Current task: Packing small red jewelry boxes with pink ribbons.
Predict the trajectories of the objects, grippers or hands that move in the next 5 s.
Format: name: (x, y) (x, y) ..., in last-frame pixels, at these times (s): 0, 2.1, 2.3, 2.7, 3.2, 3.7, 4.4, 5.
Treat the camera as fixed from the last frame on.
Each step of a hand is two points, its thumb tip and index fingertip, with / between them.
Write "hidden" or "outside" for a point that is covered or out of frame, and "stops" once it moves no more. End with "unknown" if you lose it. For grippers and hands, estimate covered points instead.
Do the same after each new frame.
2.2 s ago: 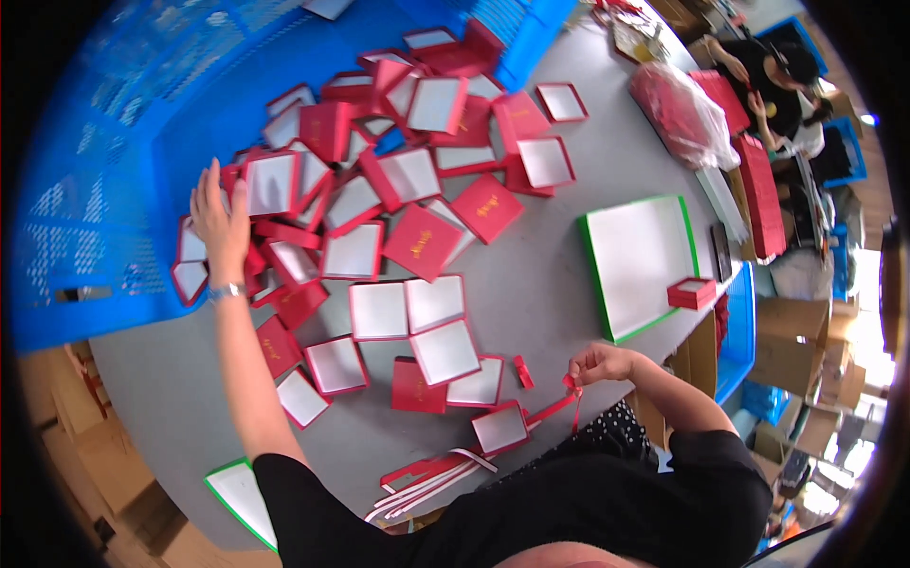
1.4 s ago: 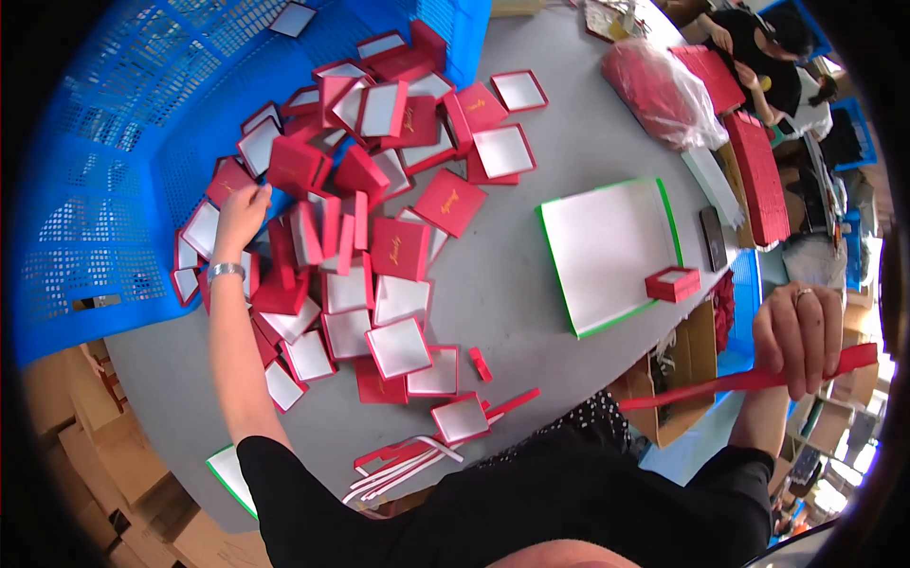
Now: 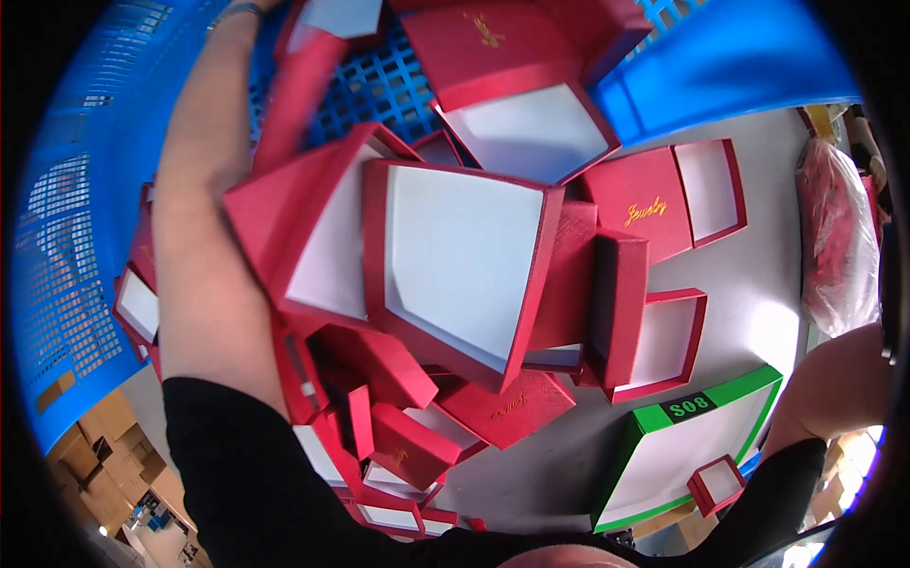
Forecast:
red jewelry box lid: hidden outside outside (577, 567) (568, 564) stops
pink ribbon strip: hidden hidden hidden outside (604, 563) stops
left hand: outside outside outside outside/(577, 565) (572, 565)/(567, 563) (571, 563)/(565, 561) (564, 564)/(559, 563) (565, 567)/outside

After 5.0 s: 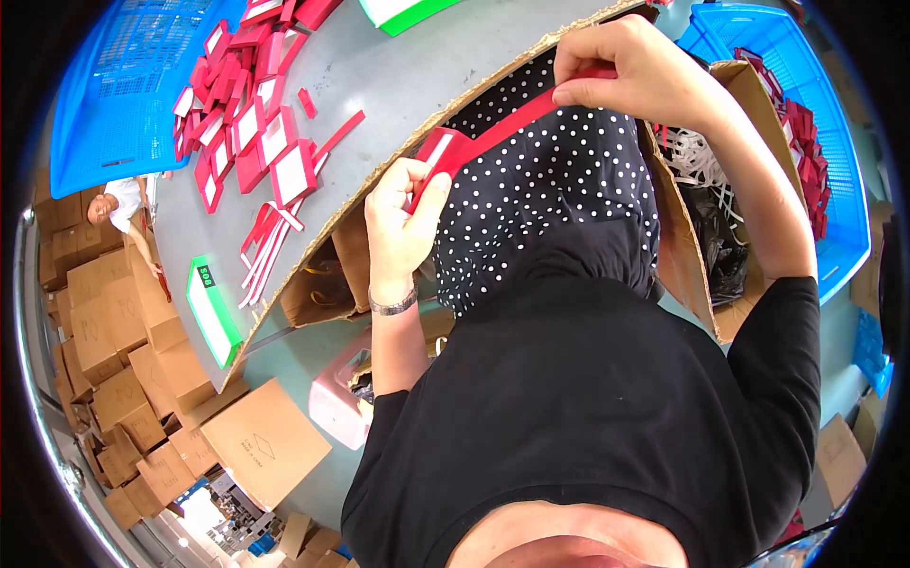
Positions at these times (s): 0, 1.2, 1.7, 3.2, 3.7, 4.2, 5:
red jewelry box lid: (441, 159) (508, 183) (483, 182) (468, 139) (473, 135) (479, 132) (458, 131)
pink ribbon strip: (519, 119) (540, 169) (509, 170) (496, 134) (492, 147) (502, 144) (481, 124)
left hand: (440, 175)/(435, 184) (470, 219)/(444, 211) (436, 220)/(433, 192) (456, 147)/(434, 134) (464, 159)/(460, 142) (462, 151)/(451, 155) (417, 148)/(424, 164)
right hand: (565, 92)/(570, 81) (559, 144)/(576, 148) (529, 157)/(530, 156) (519, 126)/(526, 135) (498, 138)/(500, 135) (536, 120)/(549, 123) (542, 98)/(536, 77)

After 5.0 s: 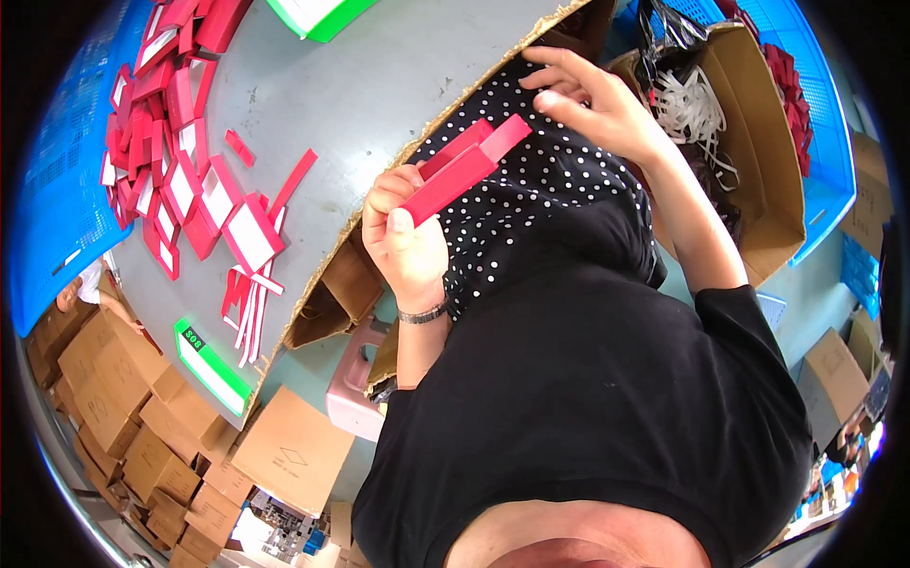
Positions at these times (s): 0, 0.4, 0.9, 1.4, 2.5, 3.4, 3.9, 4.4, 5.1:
red jewelry box lid: (448, 170) (483, 175) (489, 177) (493, 177) outside outside stops
pink ribbon strip: (476, 159) (483, 183) (488, 180) (495, 180) hidden hidden hidden hidden hidden
pink ribbon strip: (293, 180) (293, 180) (293, 180) (293, 180) (293, 180) (284, 192) (322, 211) (353, 200) (357, 198)
white backing strip: hidden hidden hidden hidden hidden hidden hidden (412, 179) (489, 93)
left hand: (406, 211)/(414, 218) (434, 201)/(448, 186) (464, 187)/(464, 199) (482, 183)/(468, 205) (355, 219)/(348, 200) (368, 229)/(362, 218) (388, 168)/(414, 177) (413, 192)/(408, 177) (421, 197)/(415, 190)
right hand: (539, 104)/(524, 71) (515, 151)/(522, 151) (515, 152)/(525, 157) (518, 160)/(533, 160) unknown

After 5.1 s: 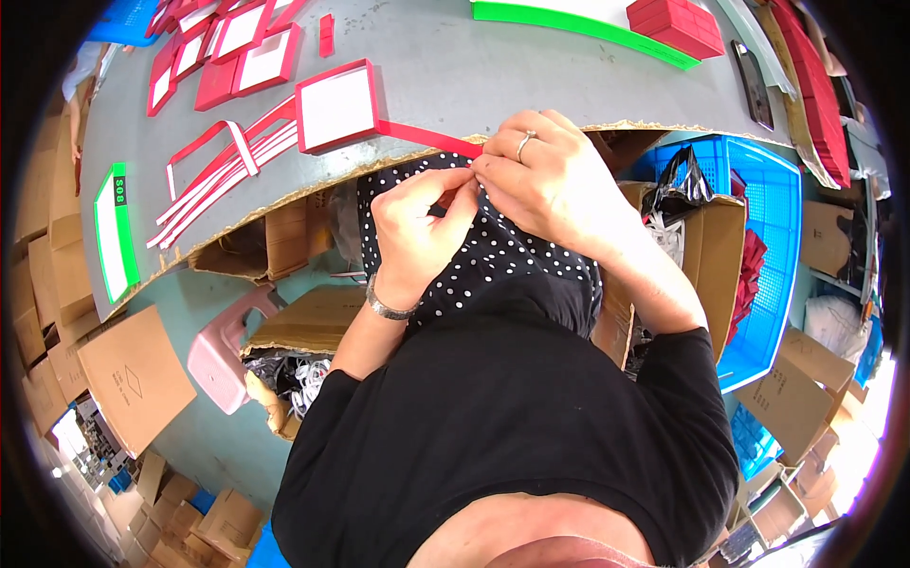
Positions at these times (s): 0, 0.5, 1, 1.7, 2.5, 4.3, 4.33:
red jewelry box lid: (266, 62) (266, 62) (266, 62) (264, 56) (466, 211) (416, 217) (417, 218)
pink ribbon strip: (431, 138) (461, 124) (482, 120) (496, 160) (515, 178) (527, 212) (527, 213)
white backing strip: (557, 143) (590, 138) (661, 228) hidden hidden hidden hidden
left hand: (467, 178)/(467, 170) (403, 145)/(412, 133) (450, 123)/(455, 119) (274, 63)/(268, 64) (425, 222)/(438, 193) (405, 234)/(383, 238) (407, 235)/(384, 239)
right hand: (499, 181)/(491, 167) (667, 155)/(656, 140) (679, 219)/(685, 205) (507, 168)/(506, 171) (495, 210)/(519, 177) (619, 195)/(631, 193) (617, 193)/(628, 192)

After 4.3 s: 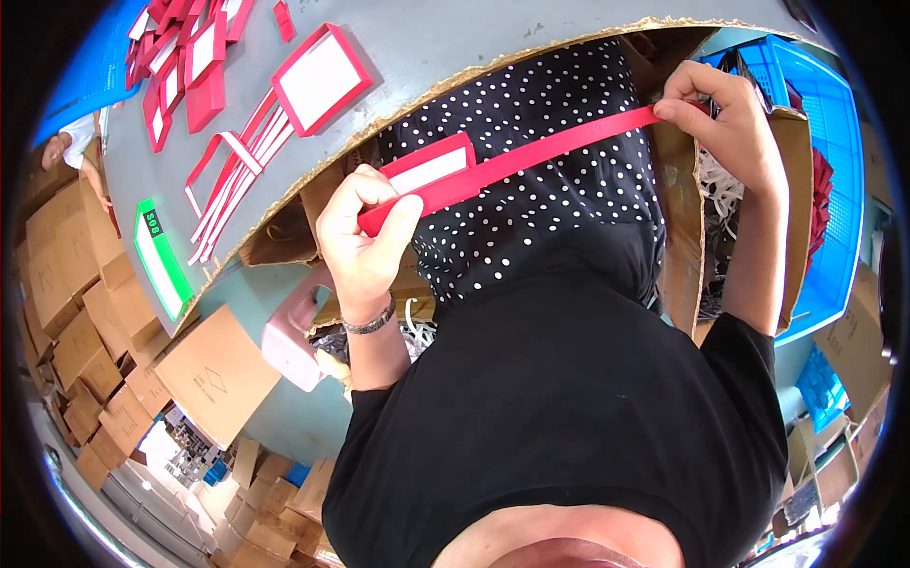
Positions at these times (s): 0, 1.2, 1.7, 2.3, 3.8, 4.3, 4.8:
red jewelry box lid: (424, 177) (405, 202) (392, 200) (400, 202) (525, 164) (500, 171) (527, 161)
pink ribbon strip: (547, 148) (507, 170) (455, 181) (450, 203) (567, 173) (565, 140) (534, 164)
left hand: (417, 199)/(392, 209) (332, 213)/(366, 202) (342, 190)/(374, 189) (357, 162)/(372, 186) (545, 225)/(495, 194) (465, 209)/(469, 192) (518, 172)/(511, 174)
right hand: (661, 107)/(675, 105) (535, 154)/(544, 159) (485, 164)/(509, 166) (491, 177)/(499, 163) (583, 163)/(604, 161) (595, 174)/(561, 117) (556, 173)/(551, 142)

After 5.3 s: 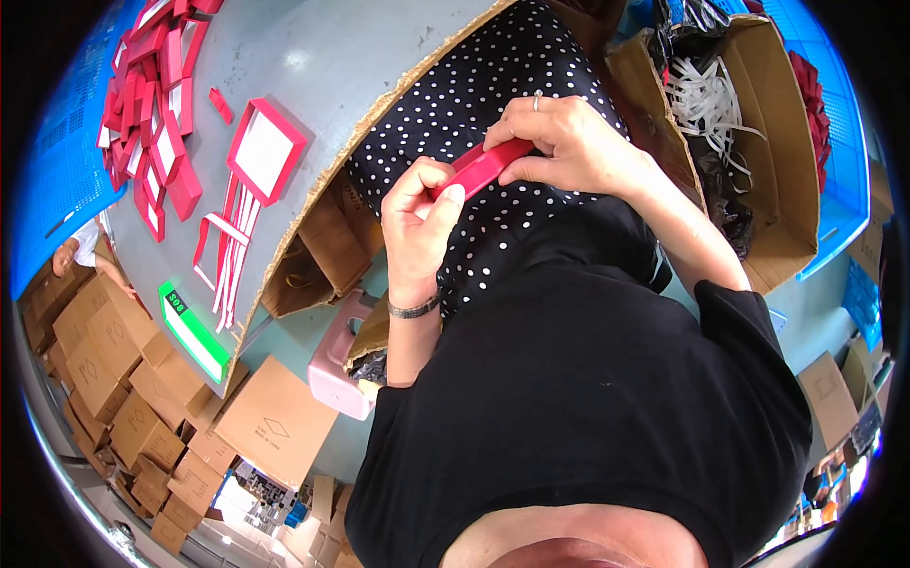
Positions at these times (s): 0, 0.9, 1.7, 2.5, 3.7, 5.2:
red jewelry box lid: (481, 168) (412, 19) hidden hidden hidden hidden
red jewelry box lid: (266, 151) (266, 151) (266, 151) (289, 106) (294, 100) (294, 100)
pink ribbon strip: (483, 172) (402, 9) hidden hidden hidden hidden
pink ribbon strip: hidden hidden hidden (238, 180) (305, 165) (400, 130)
white backing strip: hidden hidden hidden hidden (383, 148) (593, 42)
left hand: (461, 184)/(450, 193) (382, 200)/(332, 153) (311, 165)/(286, 156) (243, 154)/(236, 156) (358, 188)/(356, 177) (346, 194)/(340, 179)
right hand: (509, 177)/(497, 144) outside unknown

